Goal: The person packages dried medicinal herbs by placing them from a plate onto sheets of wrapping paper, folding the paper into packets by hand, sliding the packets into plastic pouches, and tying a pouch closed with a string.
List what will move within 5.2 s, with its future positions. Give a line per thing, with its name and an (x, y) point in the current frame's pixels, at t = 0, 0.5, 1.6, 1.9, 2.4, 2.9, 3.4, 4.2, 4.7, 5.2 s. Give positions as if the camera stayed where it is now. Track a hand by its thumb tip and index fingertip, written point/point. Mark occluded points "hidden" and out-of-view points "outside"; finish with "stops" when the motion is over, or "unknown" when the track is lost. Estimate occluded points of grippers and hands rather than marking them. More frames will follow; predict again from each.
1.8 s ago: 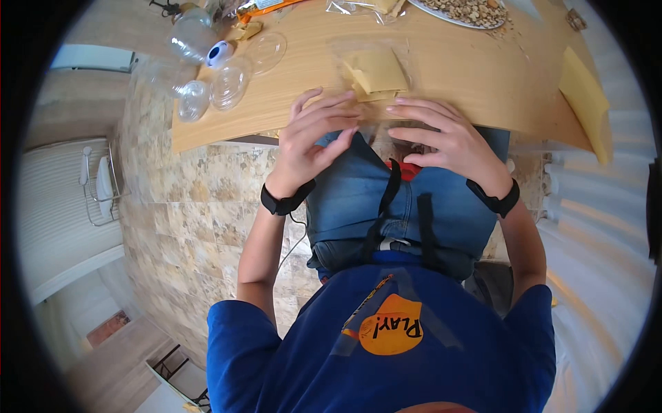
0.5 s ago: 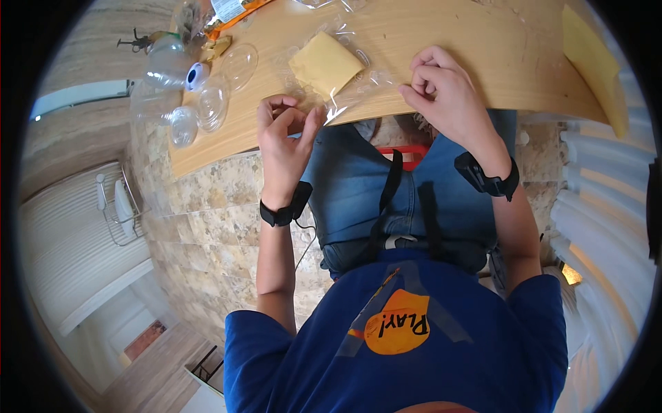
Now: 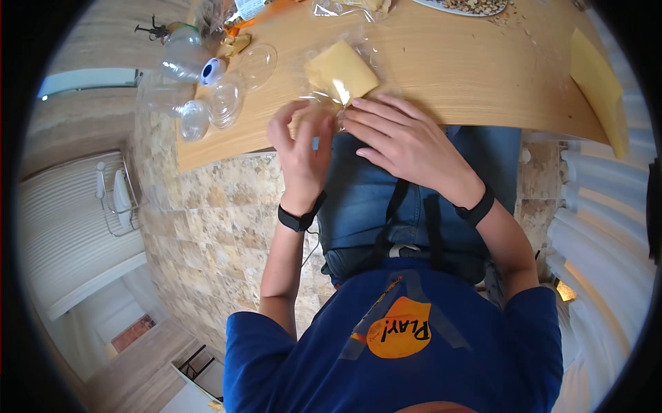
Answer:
clear plastic pouch with folded yellow packet: (341, 72) (346, 81) outside outside outside outside stops
clear plastic pouch with folded yellow packet: (357, 5) (357, 5) outside outside hidden hidden hidden outside hidden hidden
left hand: (326, 120)/(318, 110) (331, 155)/(344, 137) outside outside outside (440, 50)/(410, 55) (437, 53)/(415, 59) (444, 51)/(414, 57) (442, 59)/(419, 61) (429, 57)/(407, 60)
right hand: (369, 148)/(358, 124) (408, 133)/(408, 113) (486, 77)/(494, 76) (480, 77)/(486, 75) (482, 78)/(488, 78) (399, 125)/(405, 119) (234, 189)/(244, 178) (237, 176)/(251, 150) (247, 174)/(254, 145) (256, 166)/(251, 142)

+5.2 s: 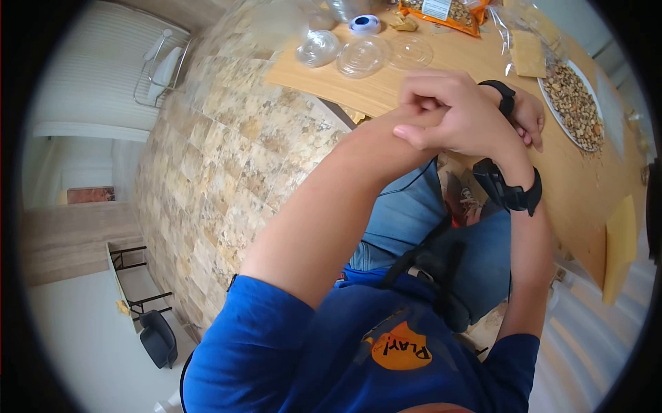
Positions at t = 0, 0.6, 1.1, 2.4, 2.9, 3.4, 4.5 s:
sheet of yellow wrapping paper: (621, 246) (621, 246) (621, 246) (621, 246) (621, 246) (620, 234) (518, 155)
left hand: (545, 152)/(531, 142) (535, 156)/(522, 147) (542, 155)/(529, 145) (547, 152)/(537, 139) (550, 153)/(538, 142) (552, 145)/(538, 134) (493, 176)/(521, 148)
right hand: (410, 128)/(419, 108) (435, 153)/(427, 102) (388, 170)/(378, 156) (445, 95)/(451, 99) (524, 103)/(520, 94) (616, 232)/(633, 213) (549, 208)/(543, 197)

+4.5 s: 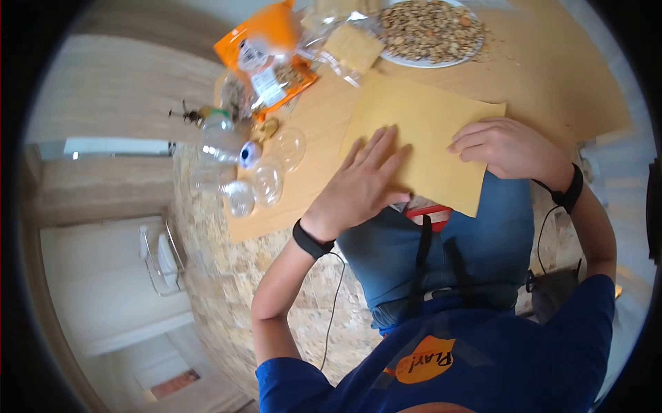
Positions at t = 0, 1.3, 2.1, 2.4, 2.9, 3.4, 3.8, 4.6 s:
left hand: (410, 193)/(409, 145) (384, 111)/(401, 86) (379, 100)/(398, 87) (378, 98)/(398, 87) (377, 98)/(395, 87) stops
right hand: (486, 155)/(471, 153) (439, 38)/(436, 21) (426, 19)/(438, 17) (427, 12)/(439, 12) (487, 26)/(489, 20) (541, 78)/(541, 73) (546, 58)/(544, 49) (541, 33)/(542, 32)

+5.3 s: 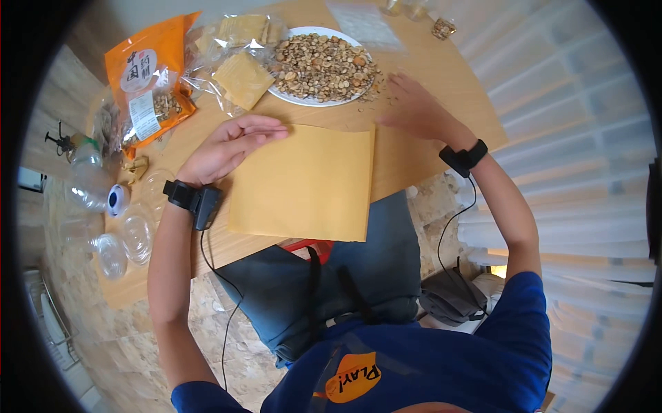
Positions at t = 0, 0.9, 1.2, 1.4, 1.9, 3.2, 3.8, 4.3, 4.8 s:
small bunch of herb crumbs: (373, 95) (377, 86) (380, 87) (383, 92) (391, 101) (393, 104) (394, 99) (349, 44) hidden
right hand: (385, 115)/(394, 78) (365, 87)/(373, 58) (371, 81)/(375, 68) (377, 84)/(380, 82) (397, 81)/(394, 69) (382, 102)/(391, 91) (388, 97)/(395, 97) (345, 40)/(352, 41) (402, 84)/(414, 90)

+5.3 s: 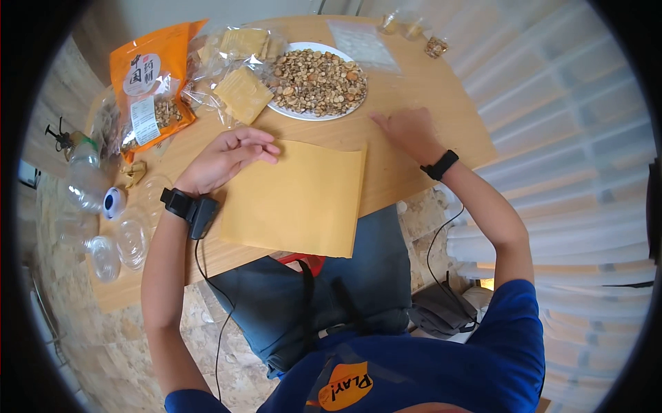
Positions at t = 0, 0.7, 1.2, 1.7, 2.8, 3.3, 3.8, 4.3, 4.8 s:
left hand: (259, 149)/(274, 140) (258, 149)/(271, 139) (261, 151)/(273, 146) (259, 151)/(273, 145) (266, 178)/(276, 145) (265, 170)/(276, 142) (265, 166)/(276, 142) (263, 160)/(275, 143) (262, 152)/(273, 144)
right hand: (379, 117)/(400, 129) (385, 113)/(391, 115) (382, 108)/(400, 120) (380, 91)/(394, 101) (307, 80)/(314, 58) (308, 55)/(316, 61) (329, 36)/(321, 45) (340, 44)/(331, 49) (326, 79)/(318, 70)

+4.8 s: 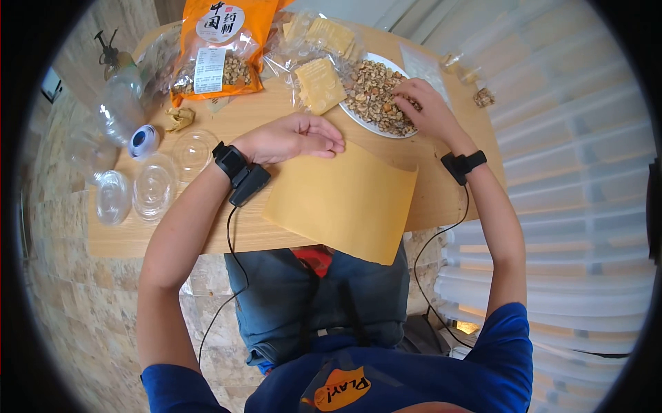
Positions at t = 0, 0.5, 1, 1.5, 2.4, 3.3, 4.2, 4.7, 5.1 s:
sheet of yellow wrapping paper: (342, 201) (342, 202) (342, 202) (342, 202) (331, 204) (348, 199) (359, 191) (361, 193) (368, 196)
handful of dried herb slices: hidden (394, 110) (411, 89) (388, 116) (355, 186) stops
left hand: (331, 146)/(342, 142) (330, 144)/(340, 140) (330, 143)/(340, 141) (330, 142)/(341, 140) (330, 144)/(340, 142) (322, 155)/(309, 162) (320, 156)/(316, 152) (320, 129)/(303, 134) (288, 193)/(314, 190)
right hand: (401, 100)/(395, 89) (387, 114)/(392, 106) (405, 72)/(409, 76) (380, 115)/(386, 116) (369, 183)/(364, 172) (411, 203)/(420, 171) (421, 191)/(425, 180) (399, 255)/(404, 229) (413, 236)/(410, 227)

